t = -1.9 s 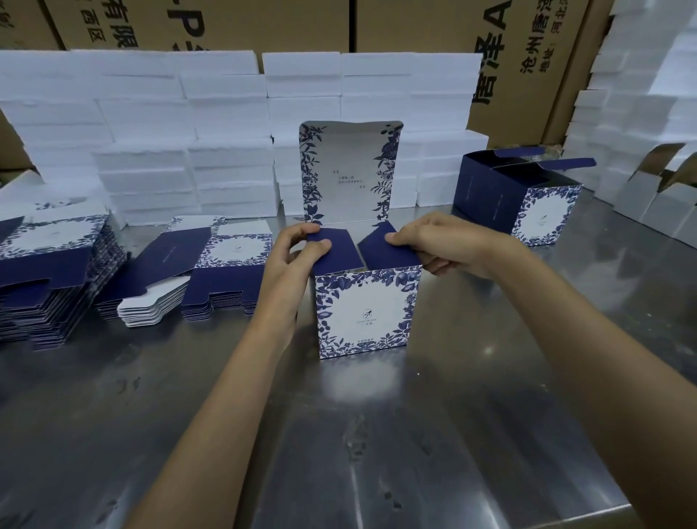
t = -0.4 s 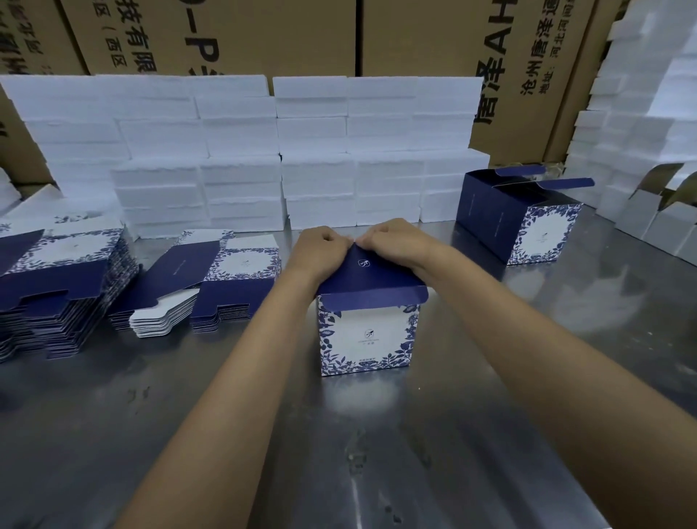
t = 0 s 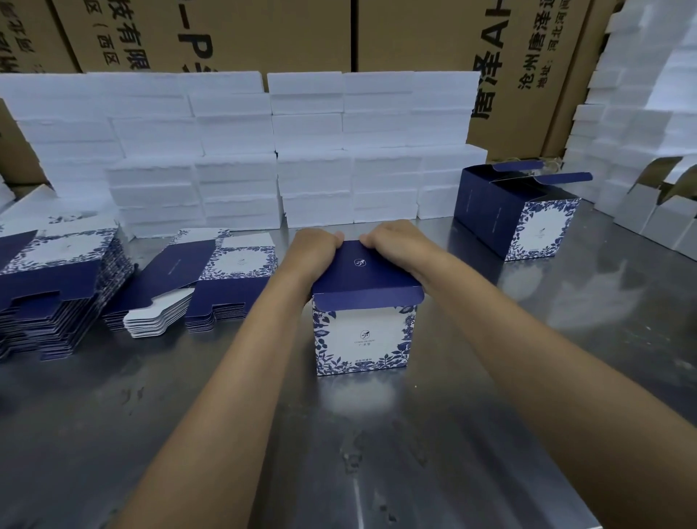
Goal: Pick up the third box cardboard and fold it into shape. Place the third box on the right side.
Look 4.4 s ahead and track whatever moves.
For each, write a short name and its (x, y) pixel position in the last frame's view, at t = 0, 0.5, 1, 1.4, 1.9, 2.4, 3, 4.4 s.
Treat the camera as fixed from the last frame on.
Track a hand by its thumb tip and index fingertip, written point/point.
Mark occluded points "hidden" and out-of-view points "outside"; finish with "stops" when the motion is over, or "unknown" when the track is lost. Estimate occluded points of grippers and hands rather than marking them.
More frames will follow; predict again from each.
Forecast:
navy and white floral box: (365, 309) (365, 308) (358, 287) (361, 286) (362, 282) (387, 284) (569, 266) (568, 246)
left hand: (340, 236)/(338, 249) (323, 237)/(324, 249) (340, 211)/(338, 225) (355, 271)/(355, 258) (346, 272)/(352, 251) (377, 278)/(378, 255) (560, 256)/(569, 234) (330, 286)/(339, 259)
right hand: (367, 244)/(367, 247) (379, 240)/(382, 248) (362, 263)/(359, 249) (372, 275)/(367, 259) (382, 269)/(375, 249) (417, 280)/(401, 259) (543, 270)/(575, 241) (332, 303)/(335, 266)

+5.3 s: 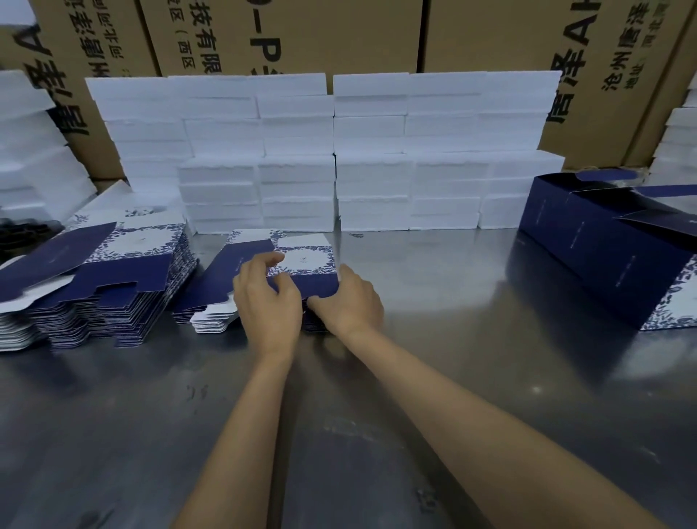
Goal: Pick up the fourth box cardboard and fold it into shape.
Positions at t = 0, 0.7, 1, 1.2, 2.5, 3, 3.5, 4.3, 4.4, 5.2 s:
navy and white floral box: (267, 267) (333, 250) (381, 248) (397, 243) (430, 307) (449, 291) (413, 276) (399, 280) (389, 280) (380, 284)
left hand: (273, 279)/(280, 256) (265, 249)/(261, 235) (360, 243)/(338, 236) (369, 264)/(359, 267) (366, 272)/(375, 279) (387, 293)/(381, 281) (410, 304)/(395, 245) (403, 270)/(387, 262) (390, 280)/(370, 259) (371, 296)/(380, 264)
right hand: (312, 297)/(327, 287) (428, 268)/(417, 286) (450, 292)/(452, 312) (451, 312)/(430, 292) (503, 278)/(482, 276) (518, 281)/(502, 291) (453, 306)/(451, 265) (423, 303)/(437, 305) (419, 307)/(431, 305) (405, 318)/(434, 336)

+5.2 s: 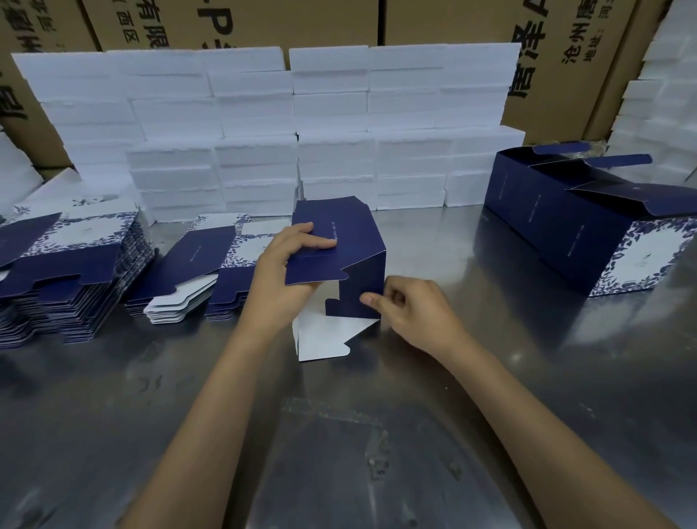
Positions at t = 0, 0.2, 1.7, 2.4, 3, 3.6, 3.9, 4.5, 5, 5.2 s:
navy and white floral box: (340, 265) (337, 266) (349, 264) (350, 265) (347, 239) (379, 256) (373, 259) (360, 266) stops
left hand: (327, 277)/(333, 243) (327, 274)/(330, 243) (341, 280)/(345, 239) (338, 262)/(340, 245) (309, 243)/(305, 213) (372, 305)/(376, 312) (289, 275)/(294, 297) (351, 264)/(352, 247) stops
right hand: (365, 297)/(393, 313) (361, 290)/(391, 307) (353, 265)/(354, 240) (359, 261)/(356, 244) (412, 233)/(422, 214) (384, 262)/(389, 222) (379, 269)/(379, 232) (364, 269)/(366, 250) (369, 268)/(368, 246) (371, 270)/(369, 246)

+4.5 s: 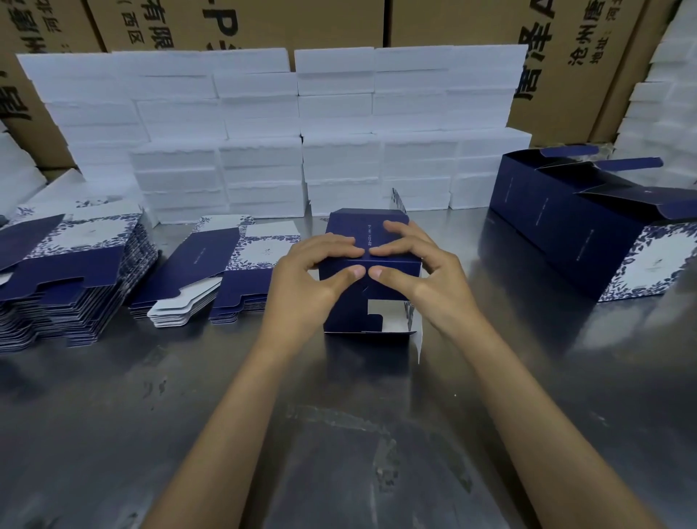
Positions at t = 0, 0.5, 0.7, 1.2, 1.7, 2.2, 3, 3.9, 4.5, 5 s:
navy and white floral box: (368, 270) (369, 271) (370, 271) (372, 267) (365, 263) (381, 261) (377, 263) (384, 286) (391, 293) (389, 293)
left hand: (359, 269)/(359, 251) (354, 265)/(358, 249) (355, 265)/(359, 250) (350, 269)/(348, 264) (371, 300)/(362, 275) (378, 292)/(351, 223) (386, 281)/(335, 224) (329, 233)/(341, 221) (339, 255)/(360, 248) (352, 234)/(328, 258)
right hand: (371, 273)/(374, 254) (376, 272)/(376, 250) (378, 274)/(377, 250) (400, 272)/(399, 234) (422, 264)/(397, 234) (383, 298)/(399, 252) (381, 276)/(400, 251) (456, 219)/(439, 223) (411, 268)/(413, 220) (412, 270)/(409, 242)

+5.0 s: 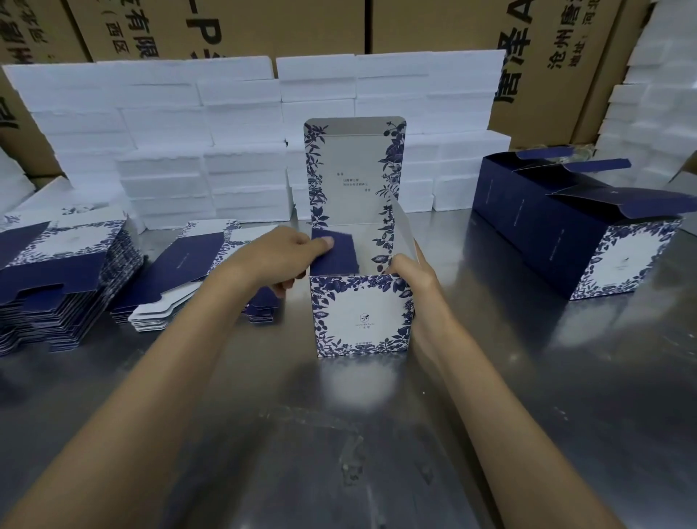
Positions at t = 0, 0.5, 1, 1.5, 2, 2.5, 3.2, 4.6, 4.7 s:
navy and white floral box: (362, 294) (362, 296) (364, 292) (363, 298) (369, 297) (373, 295) (368, 300) stops
left hand: (326, 238)/(302, 261) (317, 230)/(304, 244) (325, 245)/(335, 228) (323, 246)/(327, 223) (330, 247)/(332, 221) (329, 245)/(305, 205) (325, 238)/(327, 233) (364, 259)/(359, 259) (370, 284)/(368, 274)
right hand: (383, 272)/(382, 245) (384, 272)/(387, 248) (444, 202)/(413, 233) (391, 263)/(432, 263) (387, 233)/(422, 246) (405, 222)/(383, 194) (389, 233)/(384, 222) (378, 262)/(372, 255) (385, 285)/(369, 268)

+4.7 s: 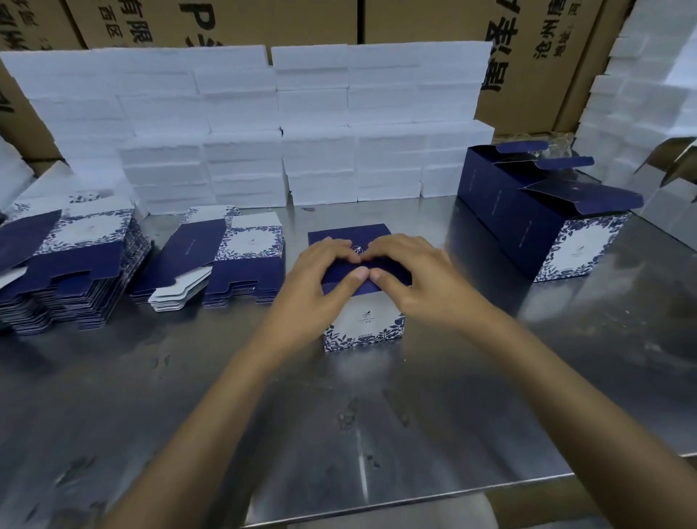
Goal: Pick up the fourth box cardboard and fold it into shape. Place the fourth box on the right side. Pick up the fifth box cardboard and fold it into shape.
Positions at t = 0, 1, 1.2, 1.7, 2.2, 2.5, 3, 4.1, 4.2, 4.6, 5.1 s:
navy and white floral box: (359, 289) (373, 288) (387, 279) (445, 210) (447, 187) stops
navy and white floral box: (218, 250) (218, 250) (218, 250) (218, 250) (218, 250) (218, 250) (218, 250) (228, 215) (243, 201) (369, 223) (356, 247)
left hand: (361, 274)/(360, 264) (343, 291)/(348, 267) (369, 276)/(374, 254) (438, 203)/(445, 189) (433, 185)/(438, 167) (413, 198)/(409, 168) (275, 247)/(282, 231) (196, 224)/(179, 200) (223, 215)/(207, 188) (368, 269)/(363, 223) (315, 251)/(292, 225)
right hand: (374, 274)/(361, 260) (398, 284)/(388, 265) (419, 281)/(401, 260) (444, 213)/(449, 195) (434, 196)/(449, 163) (411, 214)/(423, 166) (276, 265)/(290, 240) (277, 230)/(284, 224) (303, 213)/(301, 219) (405, 219)/(372, 231) (390, 252)/(381, 248)

